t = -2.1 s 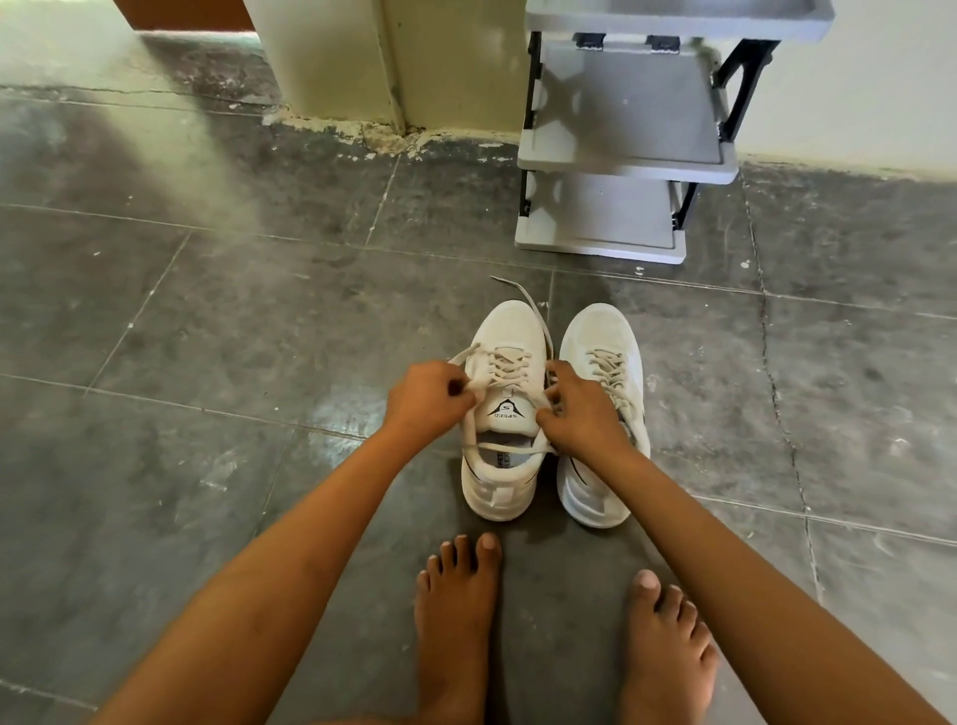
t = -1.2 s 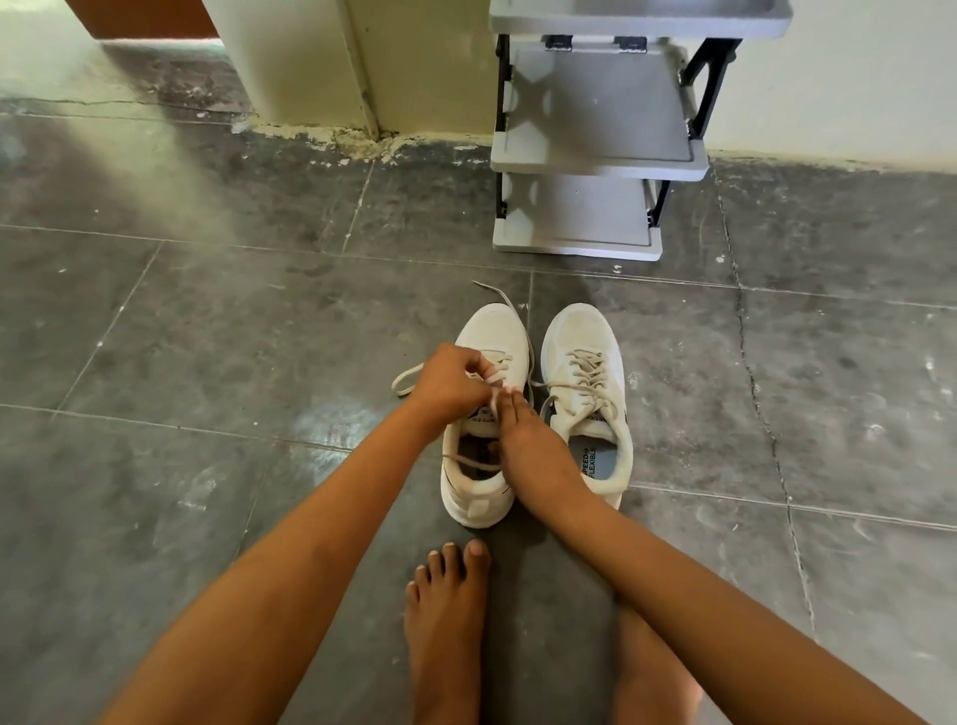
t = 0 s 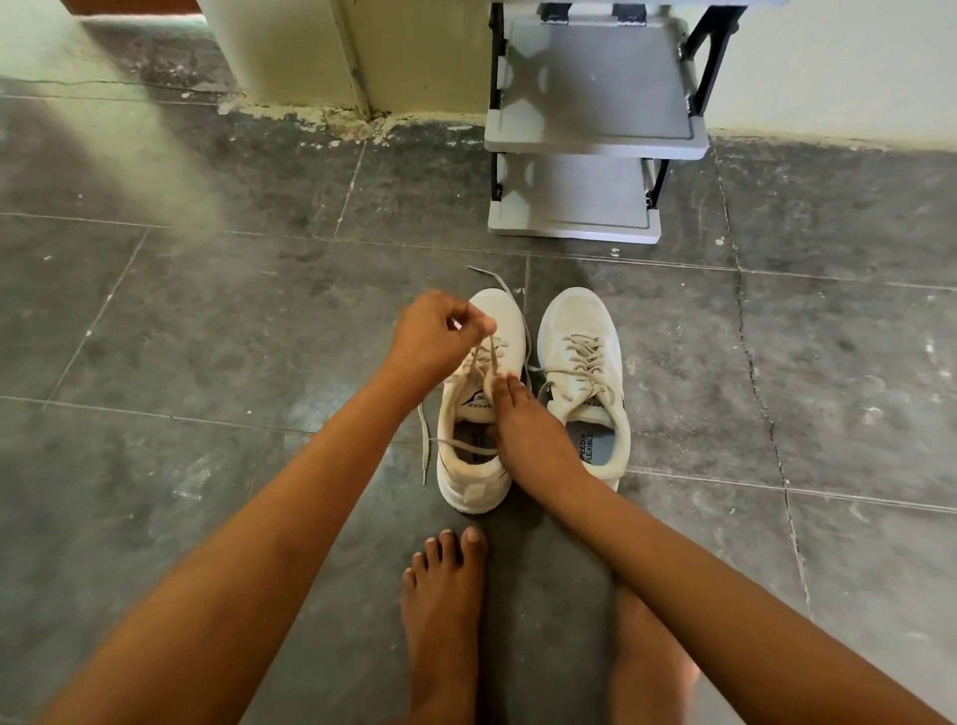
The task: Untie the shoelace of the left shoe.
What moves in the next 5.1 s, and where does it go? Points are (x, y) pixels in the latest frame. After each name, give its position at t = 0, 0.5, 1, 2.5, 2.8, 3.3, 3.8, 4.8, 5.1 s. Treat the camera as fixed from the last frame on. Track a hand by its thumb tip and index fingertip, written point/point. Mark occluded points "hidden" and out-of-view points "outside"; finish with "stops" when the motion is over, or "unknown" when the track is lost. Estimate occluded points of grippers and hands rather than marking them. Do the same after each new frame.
left hand: (493, 319)/(491, 322) (498, 329)/(490, 329) (479, 358)/(477, 357) (483, 341)/(475, 337) (477, 373)/(475, 367) (488, 369)/(482, 369) (479, 381)/(462, 365) (445, 380)/(437, 394) (460, 384)/(439, 399)
right hand: (503, 409)/(498, 362) (500, 411)/(495, 363) (503, 413)/(498, 365) (504, 408)/(499, 363) (503, 410)/(496, 369) (505, 408)/(498, 363) (491, 408)/(501, 373) (489, 384)/(475, 355) (483, 364)/(485, 359)

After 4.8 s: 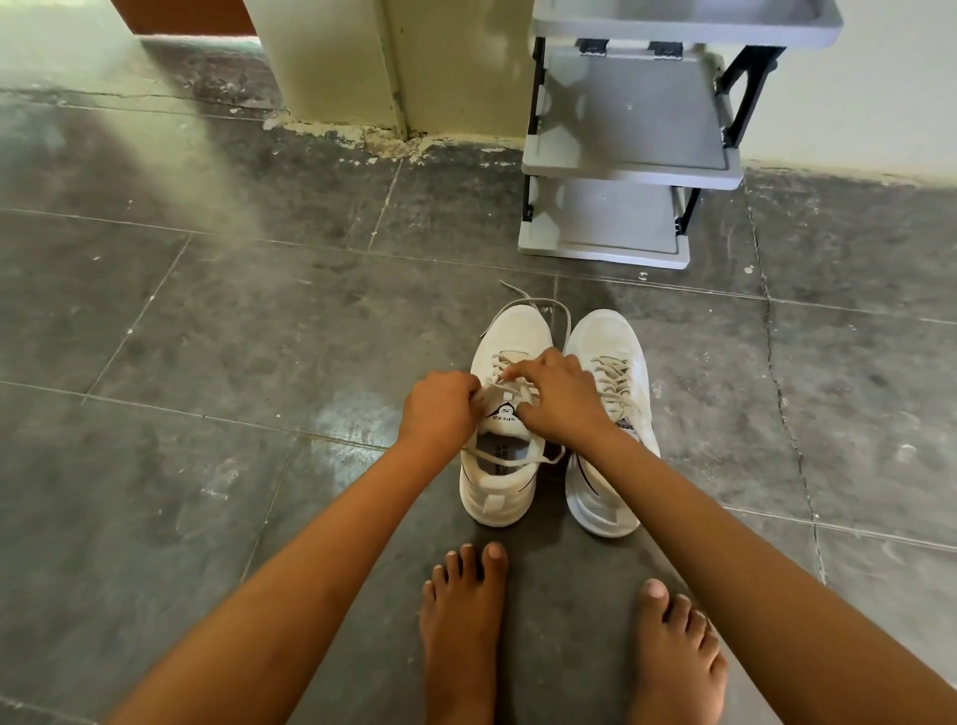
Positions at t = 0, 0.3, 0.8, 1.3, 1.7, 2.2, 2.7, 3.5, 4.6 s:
left hand: (474, 394)/(465, 407) (489, 399)/(467, 412) (498, 403)/(494, 384) (503, 406)/(497, 396) (501, 409)/(497, 396) (504, 408)/(488, 397) (505, 410)/(498, 397) (499, 414)/(492, 403) (496, 406)/(490, 402)
right hand: (518, 401)/(504, 371) (513, 380)/(514, 375) (517, 381)/(519, 374) (509, 387)/(511, 374) (502, 358)/(505, 357) (514, 377)/(518, 372) (515, 408)/(516, 371) (506, 371)/(507, 356) (511, 377)/(511, 374)

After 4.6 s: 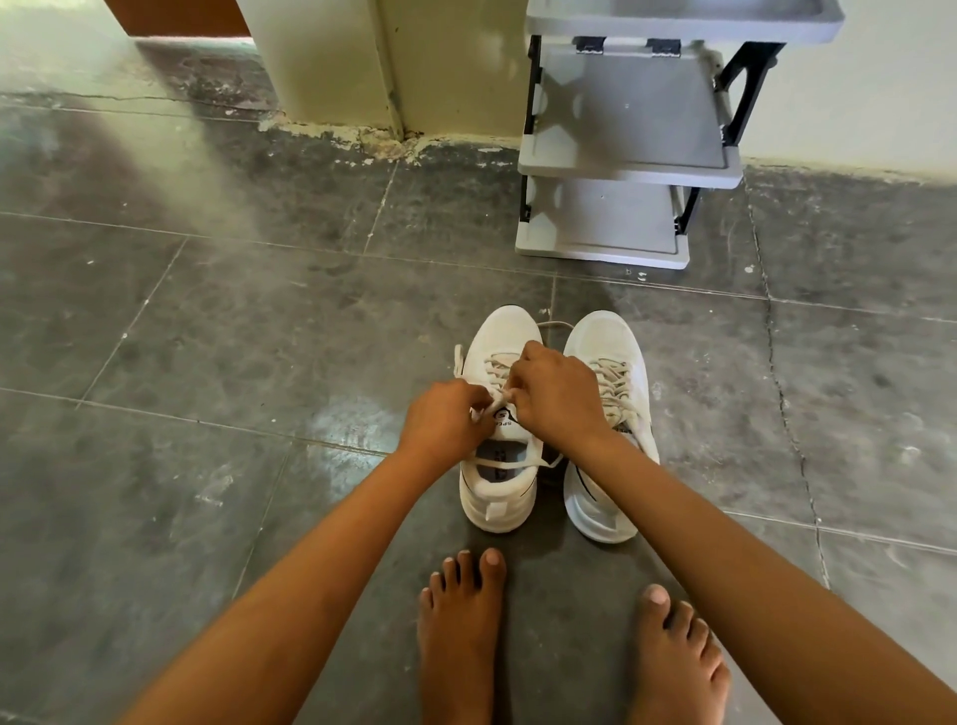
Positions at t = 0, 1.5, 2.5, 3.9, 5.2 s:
left hand: (492, 410)/(487, 406) (497, 408)/(490, 407) (484, 402)/(498, 372) (506, 382)/(502, 374) (495, 389)/(495, 384)
right hand: (507, 380)/(508, 378) (518, 394)/(516, 375) (517, 435)/(530, 378) (519, 438)/(531, 381) (518, 432)/(524, 378)

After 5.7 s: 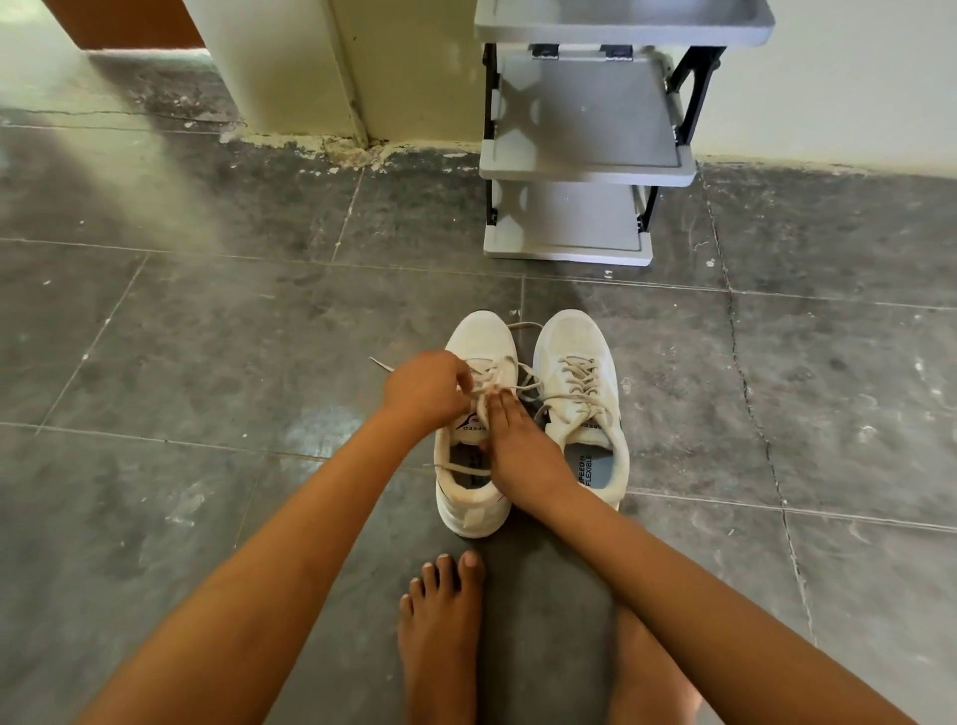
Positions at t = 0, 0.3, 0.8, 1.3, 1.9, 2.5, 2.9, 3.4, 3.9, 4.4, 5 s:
beige shoelace: (487, 378) (491, 370) (486, 379) (486, 371) (482, 380) (475, 381) (476, 381) (483, 380) (476, 378) stops
left hand: (466, 393)/(471, 385) (494, 346)/(497, 356) (469, 386)/(464, 382) (479, 363)/(478, 348) (473, 393)/(466, 392) (460, 396)/(445, 372) (464, 397)/(463, 385) (481, 379)/(479, 379) (463, 406)/(459, 381) (436, 397)/(430, 397) (444, 405)/(439, 390)
right hand: (491, 437)/(491, 382) (494, 434)/(495, 381) (494, 434)/(493, 378) (495, 433)/(492, 381) (493, 434)/(492, 381) (490, 431)/(493, 381) (490, 432)/(493, 379) (496, 434)/(495, 379) (484, 416)/(495, 383) (493, 407)/(480, 373) (481, 387)/(482, 378)

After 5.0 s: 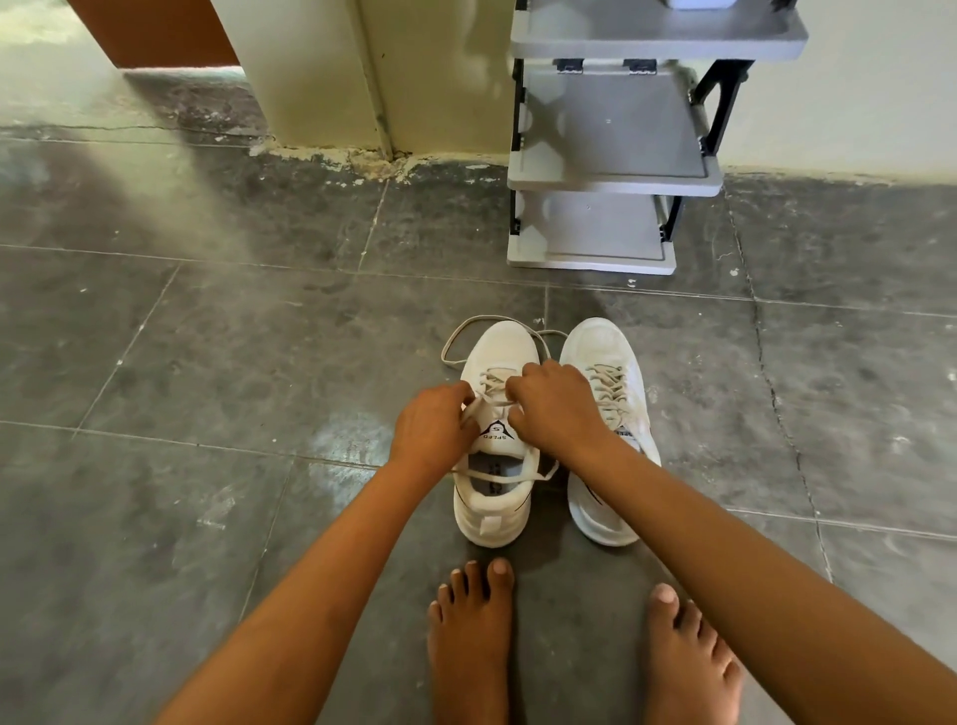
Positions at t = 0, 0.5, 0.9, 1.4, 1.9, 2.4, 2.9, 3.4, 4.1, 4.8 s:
left hand: (473, 412)/(467, 398) (481, 411)/(478, 403) (480, 412)/(471, 418) (484, 409)/(476, 416) (487, 409)/(477, 411) (482, 411)/(471, 420) (487, 404)/(485, 397) (492, 406)/(487, 400) (492, 403)/(484, 392) (489, 395)/(491, 380)
right hand: (511, 395)/(510, 385) (494, 394)/(502, 388) (502, 387)/(508, 390) (505, 406)/(508, 393) (497, 387)/(504, 367) (497, 343)/(496, 350) (497, 369)/(502, 369) (508, 393)/(512, 384) (498, 402)/(514, 356) (510, 440)/(519, 381)

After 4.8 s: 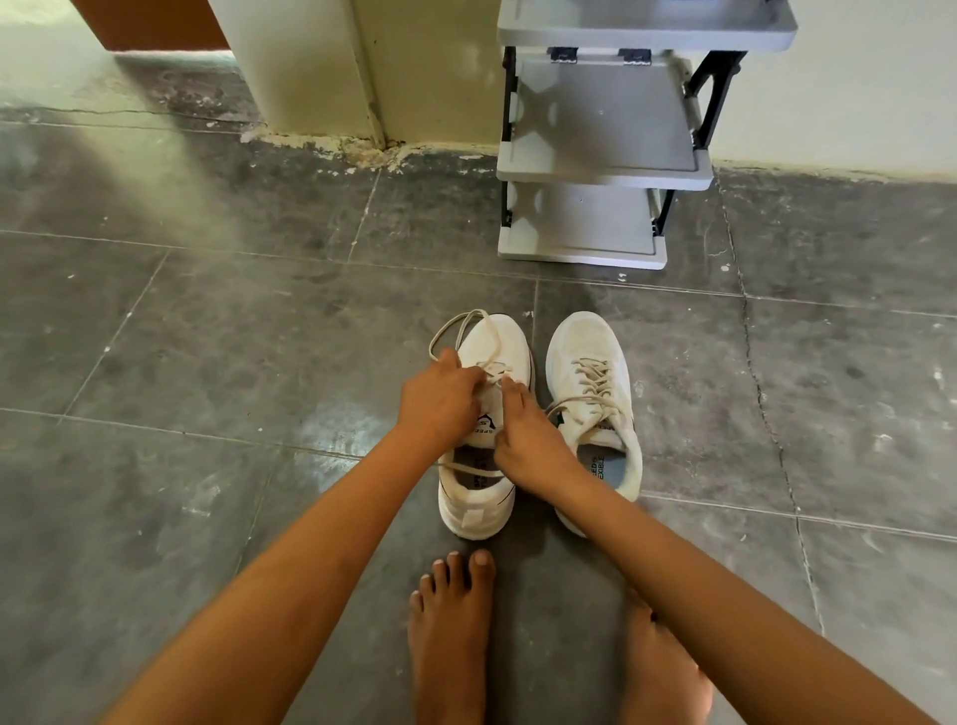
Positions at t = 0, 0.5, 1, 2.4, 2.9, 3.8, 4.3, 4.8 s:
left hand: (474, 388)/(477, 372) (481, 385)/(484, 382) (512, 376)/(517, 376) (480, 375)/(471, 380) (483, 389)/(481, 381) (492, 377)/(494, 385) (478, 383)/(473, 384) (494, 315)/(485, 325)
right hand: (493, 433)/(504, 374) (486, 452)/(497, 378) (485, 441)/(500, 384) stops

